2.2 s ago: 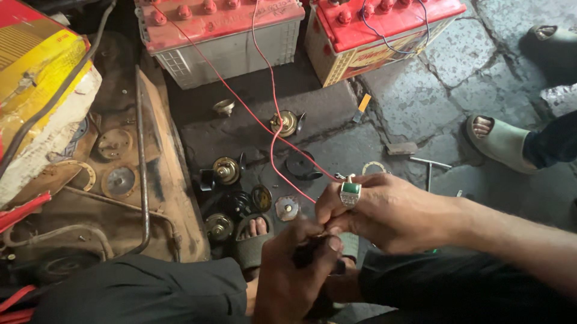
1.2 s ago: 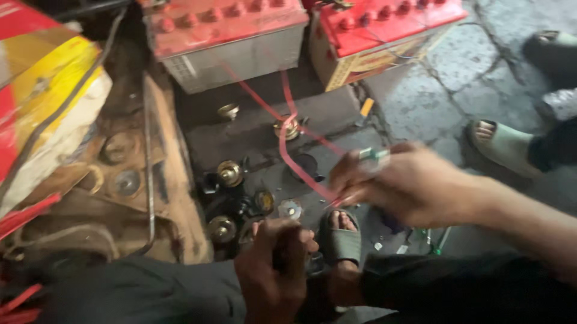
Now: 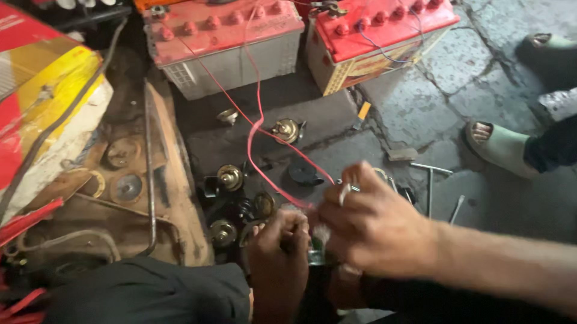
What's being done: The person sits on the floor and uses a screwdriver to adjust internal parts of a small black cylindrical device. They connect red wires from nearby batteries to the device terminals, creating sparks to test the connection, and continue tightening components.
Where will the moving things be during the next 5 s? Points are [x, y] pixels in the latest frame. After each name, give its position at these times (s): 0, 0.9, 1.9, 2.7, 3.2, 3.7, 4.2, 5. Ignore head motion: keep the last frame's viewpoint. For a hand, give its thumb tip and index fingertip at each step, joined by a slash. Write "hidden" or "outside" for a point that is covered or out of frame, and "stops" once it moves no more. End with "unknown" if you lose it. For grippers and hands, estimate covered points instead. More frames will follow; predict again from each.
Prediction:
black round horn: [307, 257] [308, 260] [308, 248] [347, 282] [339, 272] [320, 262] [307, 268] [293, 254]
red wire: [242, 112] [255, 110] [255, 111] [244, 135] [237, 126] [278, 121] [234, 125] [264, 107]
red wire: [261, 112] [268, 110] [271, 109] [254, 117] [263, 108] [250, 68] [288, 109] [288, 109]
left hand: [306, 222]/[303, 225] [300, 212]/[301, 212] [303, 217]/[300, 219] [368, 268]/[367, 262] [356, 262]/[352, 257] [335, 245]/[336, 240] [323, 253]/[319, 250] [290, 209]/[290, 210]
right hand: [335, 248]/[329, 229] [331, 242]/[323, 225] [344, 224]/[335, 211] [315, 179]/[304, 168] [314, 214]/[315, 214] [359, 82]/[351, 90] [352, 234]/[323, 235] [327, 231]/[316, 218]

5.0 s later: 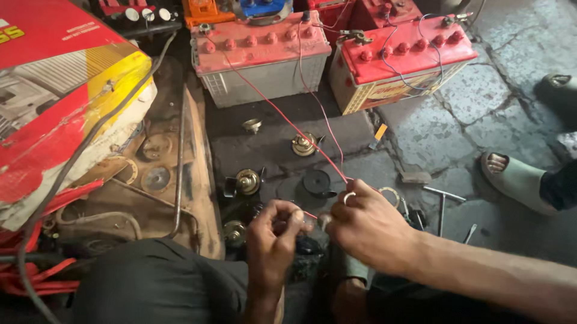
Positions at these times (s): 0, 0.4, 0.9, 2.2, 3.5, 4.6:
black round horn: [302, 255] [306, 254] [308, 257] [306, 284] [319, 284] [317, 297]
red wire: [284, 115] [279, 120] [278, 123] [271, 131] [269, 132] [264, 146]
left hand: [302, 211]/[301, 213] [308, 219]/[306, 219] [289, 217]/[300, 208] [271, 277]/[277, 212] [307, 251]/[282, 206] [279, 253]/[294, 209]
right hand: [336, 234]/[326, 221] [345, 234]/[344, 220] [324, 216]/[313, 210] [327, 268]/[310, 253] [322, 259]/[326, 255] [329, 280]/[312, 275]

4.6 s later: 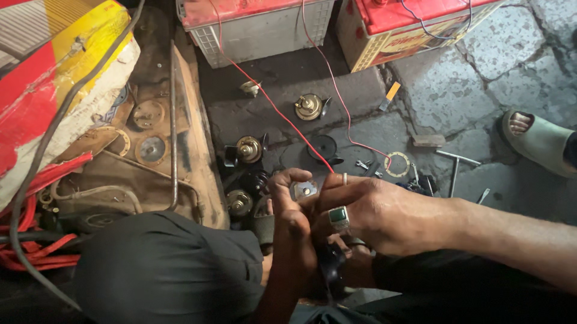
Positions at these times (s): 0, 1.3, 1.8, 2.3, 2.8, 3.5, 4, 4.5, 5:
black round horn: [330, 265] [334, 269] [338, 269] [338, 268] [324, 268] [333, 264] [313, 206] [323, 212] [321, 219]
red wire: [273, 105] [276, 103] [277, 105] [284, 102] [283, 102] [282, 103] [258, 102] [264, 100] [234, 105]
red wire: [336, 88] [336, 88] [336, 88] [336, 88] [336, 88] [336, 88] [336, 88] [352, 85] [335, 59]
left hand: [290, 219]/[306, 176] [300, 219]/[317, 176] [314, 219]/[320, 178] [307, 216]/[316, 179] [266, 193]/[309, 174] [311, 204]/[316, 181] [271, 174]/[299, 164] [323, 209]/[285, 155] [327, 216]/[323, 189]
right hand: [343, 249]/[325, 244] [353, 258]/[323, 244] [349, 253]/[339, 246] [349, 233]/[337, 230] [341, 246]/[333, 234] [344, 231]/[337, 222] [419, 104]/[413, 101] [396, 168]/[390, 164] [398, 176]/[394, 169]

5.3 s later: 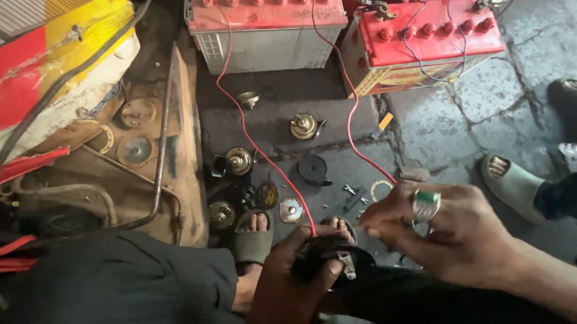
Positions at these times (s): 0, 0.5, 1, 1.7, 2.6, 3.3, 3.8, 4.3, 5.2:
black round horn: [329, 265] [335, 264] [337, 266] [337, 266] [344, 267] [343, 268] stops
red wire: [245, 131] [248, 125] [252, 127] [256, 124] [265, 125] [267, 126] [266, 125] [263, 126] [256, 124]
red wire: [355, 97] [356, 97] [359, 97] [359, 99] [364, 105] stops
left hand: [338, 265]/[339, 238] [339, 269]/[343, 241] [343, 267]/[341, 238] [343, 270]/[344, 246] [342, 264]/[352, 242] [343, 258]/[352, 239] [341, 265]/[350, 246] [345, 266]/[351, 243] [342, 264]/[335, 246]
right hand: [373, 229]/[366, 221] [376, 228]/[370, 220] [379, 233]/[388, 230] [378, 235]/[376, 230] [381, 235]/[371, 231] [385, 239]/[379, 237] [387, 239]/[382, 236] [386, 243]/[378, 237] [385, 243]/[385, 237]

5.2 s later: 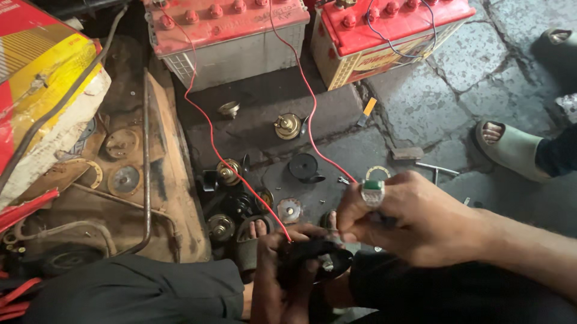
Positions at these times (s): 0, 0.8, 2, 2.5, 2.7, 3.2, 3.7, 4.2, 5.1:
black round horn: [315, 264] [313, 260] [313, 269] [317, 269] [318, 270] [320, 272] [323, 272] [302, 242] [295, 237]
red wire: [212, 135] [214, 134] [215, 137] [220, 136] [222, 135] [223, 136] [227, 134] [209, 131] [192, 135]
red wire: [314, 99] [324, 101] [315, 98] [315, 100] [319, 102] [318, 101] [322, 98] [330, 102] [315, 104]
left hand: [317, 260]/[309, 243] [319, 255]/[305, 235] [316, 258]/[305, 246] [324, 264]/[314, 249] [322, 264]/[311, 250] [326, 262]/[314, 253] [326, 267]/[320, 250] [315, 262]/[291, 210] [309, 265]/[274, 203]
right hand: [351, 235]/[350, 228] [358, 234]/[340, 222] [363, 235]/[361, 228] [365, 235]/[359, 231] [372, 228]/[349, 235] [367, 225]/[348, 230] [364, 227]/[349, 232] [358, 233]/[345, 223] [340, 237]/[360, 237]

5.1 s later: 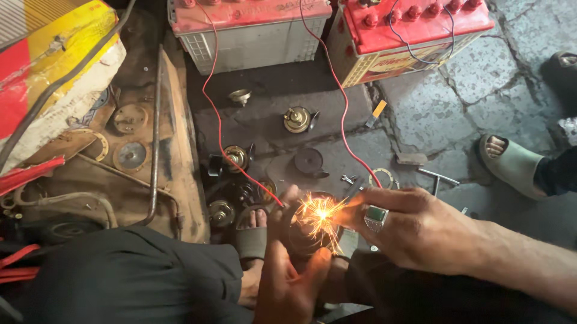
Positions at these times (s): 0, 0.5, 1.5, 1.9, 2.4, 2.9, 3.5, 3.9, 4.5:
black round horn: [313, 228] [315, 228] [312, 226] [314, 227] [317, 231] [321, 237] [291, 232] [293, 229] [296, 231]
red wire: [219, 117] [219, 119] [218, 121] [220, 119] [222, 117] [222, 118] [246, 116] stops
red wire: [345, 97] [343, 99] [346, 101] [347, 100] [343, 101] [339, 100] [328, 104] stops
left hand: [326, 256]/[294, 193] [327, 255]/[297, 198] [325, 258]/[294, 197] [326, 256]/[292, 195] [331, 258]/[299, 197] [318, 235]/[311, 201] [266, 216]/[300, 212] [271, 215]/[302, 213] [273, 213]/[304, 215]
right hand: [360, 231]/[379, 233] [360, 220]/[341, 209] [371, 235]/[365, 229] [377, 244]/[367, 235] [371, 231]/[364, 223] [372, 227]/[368, 223] [349, 246]/[340, 243] [348, 243]/[344, 236] [345, 245]/[329, 242]

